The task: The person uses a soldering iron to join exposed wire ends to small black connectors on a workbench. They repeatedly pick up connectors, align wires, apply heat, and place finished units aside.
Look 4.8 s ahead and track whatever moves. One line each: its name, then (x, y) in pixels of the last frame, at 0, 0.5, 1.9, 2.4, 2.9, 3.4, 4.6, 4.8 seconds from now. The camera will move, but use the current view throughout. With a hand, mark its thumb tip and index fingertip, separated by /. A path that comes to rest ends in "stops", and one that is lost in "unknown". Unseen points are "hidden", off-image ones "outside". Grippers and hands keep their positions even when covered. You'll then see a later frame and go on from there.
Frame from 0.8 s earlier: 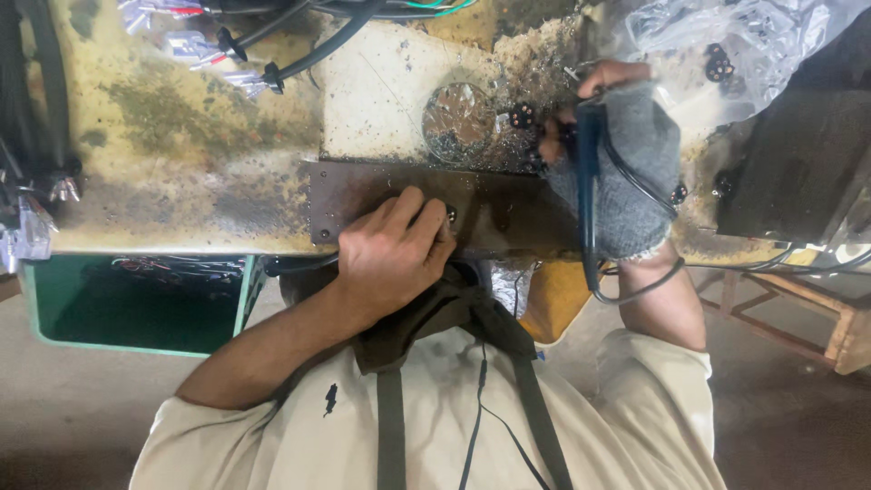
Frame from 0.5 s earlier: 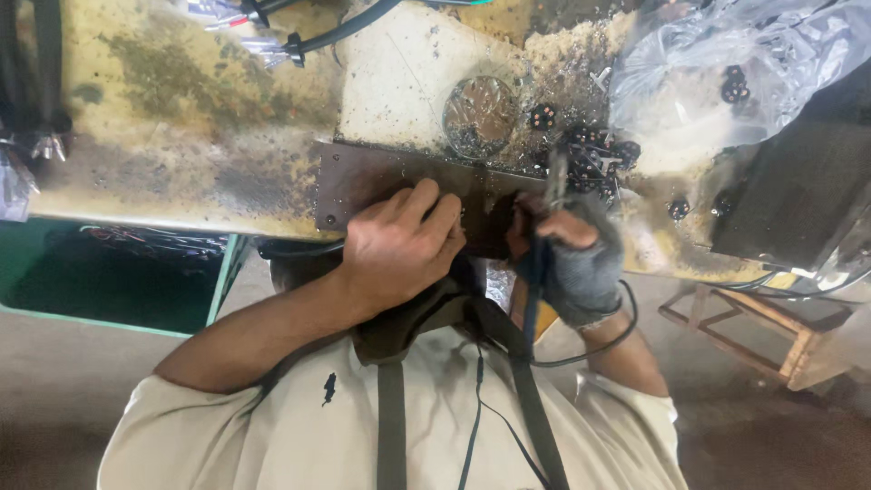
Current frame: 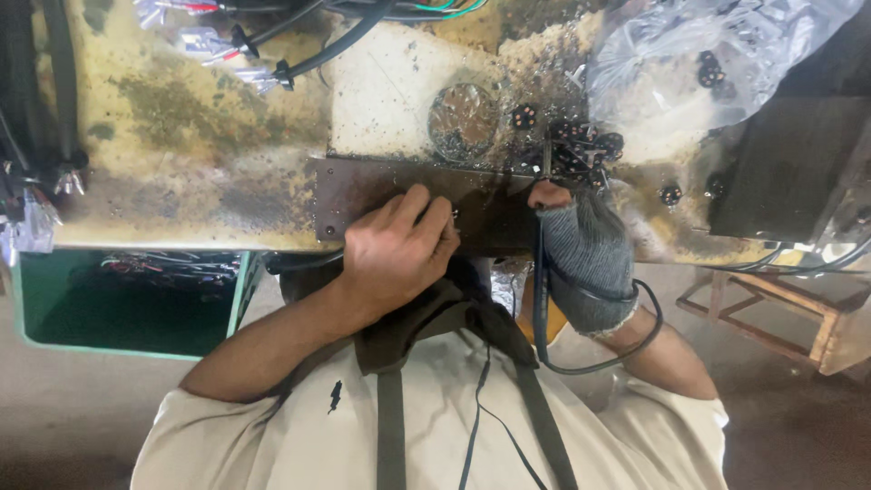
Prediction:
blue-handled soldering iron: (540, 242) (587, 215) (505, 257) (505, 245) (519, 233) (531, 237) stops
small round black connector: (547, 178) (538, 196) hidden (464, 207) stops
black cable with exposed red and green wires: hidden hidden hidden hidden hidden (452, 242) (437, 239) (424, 240)
left hand: (448, 222)/(440, 221) (445, 232)/(435, 227) (425, 233)/(400, 200) (28, 77)/outside outside (442, 248)/(427, 244) (454, 253)/(448, 237) (446, 227)/(438, 221)
right hand: (557, 222)/(547, 200) (535, 214)/(561, 186) (465, 223)/(507, 224) (461, 208)/(509, 201) (483, 215)/(516, 202) (483, 223)/(534, 206) (464, 231)/(507, 199) (463, 229)/(498, 218)

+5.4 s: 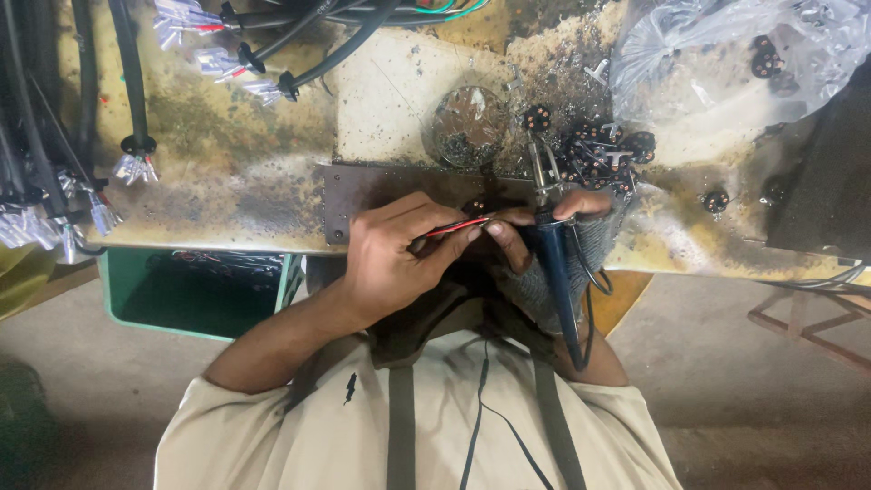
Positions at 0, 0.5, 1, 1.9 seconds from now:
blue-handled soldering iron: (553, 245) (519, 257) (532, 262) (544, 305)
black cable with exposed red and green wires: (426, 237) (411, 161) (422, 217) (452, 231)
left hand: (469, 228)/(460, 221) (439, 153)/(418, 156) (461, 216)/(445, 213) (477, 231)/(457, 222)
right hand: (491, 221)/(539, 214) (476, 240)/(513, 218) (485, 249)/(528, 225) (521, 270)/(543, 264)

